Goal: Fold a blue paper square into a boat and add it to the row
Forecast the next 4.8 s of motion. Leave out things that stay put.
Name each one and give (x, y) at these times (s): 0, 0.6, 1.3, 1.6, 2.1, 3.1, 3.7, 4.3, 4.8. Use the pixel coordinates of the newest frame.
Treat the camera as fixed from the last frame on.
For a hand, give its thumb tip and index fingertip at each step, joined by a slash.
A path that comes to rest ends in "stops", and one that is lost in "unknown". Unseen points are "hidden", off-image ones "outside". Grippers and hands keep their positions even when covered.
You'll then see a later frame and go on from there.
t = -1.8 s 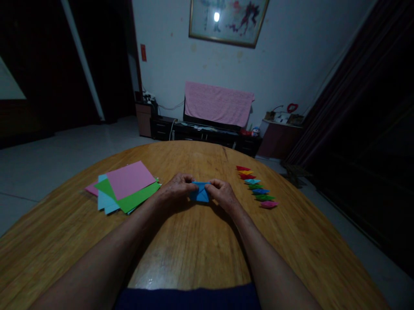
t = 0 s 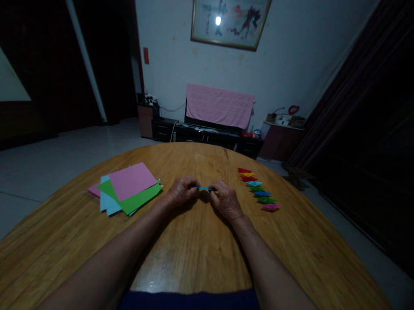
left hand: (197, 191)/(199, 191) (197, 200)/(198, 203) (199, 194)/(205, 190) (199, 193)/(204, 188) (197, 191)/(200, 187) (193, 193)/(198, 186) (192, 192)/(194, 191) (197, 192)/(192, 195) (196, 191)/(191, 196)
right hand: (213, 191)/(208, 191) (215, 202)/(209, 201) (209, 194)/(206, 193) (207, 190)/(204, 195) stops

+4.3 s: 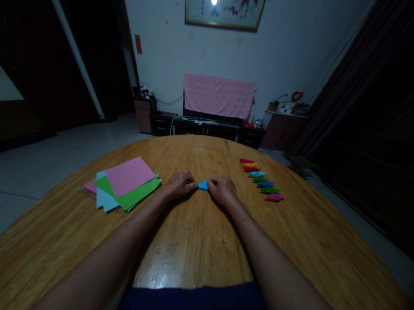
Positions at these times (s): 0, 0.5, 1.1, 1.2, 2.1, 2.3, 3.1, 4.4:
left hand: (197, 185)/(193, 188) (196, 183)/(191, 189) (195, 184)/(197, 185) (196, 185)/(199, 185) (194, 187)/(205, 189) stops
right hand: (209, 181)/(208, 186) (210, 181)/(208, 186) (210, 181)/(208, 186) (210, 181)/(208, 186) (209, 182)/(208, 187) (210, 182)/(208, 187) (218, 186)/(215, 189) (218, 191)/(220, 197)

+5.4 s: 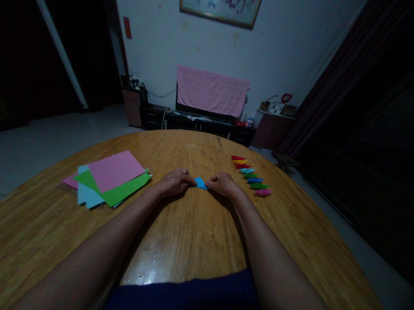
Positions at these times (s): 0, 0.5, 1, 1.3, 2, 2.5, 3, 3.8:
folded blue origami paper: (200, 183) (201, 183) (200, 181) (199, 180) (198, 168) (199, 171) (195, 173) (195, 176)
left hand: (189, 184)/(196, 186) (188, 184)/(196, 186) (192, 185)/(194, 183) (193, 185)/(193, 182) (194, 176)/(190, 179) (198, 180)/(196, 181) (195, 172)/(195, 169) (194, 173)/(195, 174)
right hand: (208, 185)/(211, 191) (210, 192)/(207, 191) (209, 185)/(209, 189) (206, 182)/(207, 185) (196, 170)/(198, 173) (200, 171)/(199, 169) (200, 173)/(195, 172) (199, 173)/(194, 174)

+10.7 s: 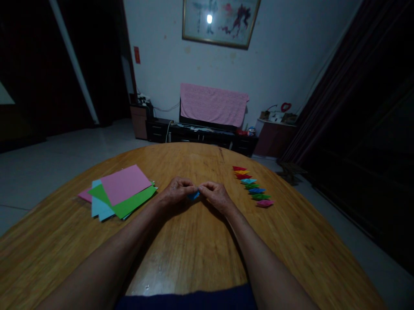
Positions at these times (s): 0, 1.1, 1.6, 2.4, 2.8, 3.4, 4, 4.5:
folded blue origami paper: (195, 195) (196, 196) (195, 191) (194, 182) (194, 186) (193, 193) (195, 187) (196, 187)
left hand: (197, 189)/(195, 193) (197, 191)/(194, 193) (194, 188)/(191, 190) (193, 181)/(190, 185) (193, 183)/(191, 185) (193, 183)/(188, 188) (192, 179)/(189, 183) (197, 184)/(198, 178)

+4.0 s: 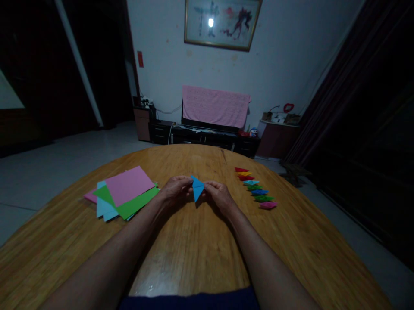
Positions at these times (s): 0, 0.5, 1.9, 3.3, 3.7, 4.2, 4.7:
folded blue origami paper: (197, 189) (199, 189) (199, 193) (202, 201) (200, 200) (201, 198) (202, 193)
left hand: (195, 180)/(191, 184) (200, 185)/(200, 179) (196, 190)/(202, 191) (197, 201)/(199, 200) (196, 203)/(197, 198) (197, 197)/(197, 197) (199, 194)/(196, 195)
right hand: (203, 184)/(201, 186) (201, 185)/(199, 189) (204, 192)/(196, 188) (203, 201)/(200, 198) (203, 202)/(203, 200) (204, 197)/(203, 196) (205, 195)/(203, 193)

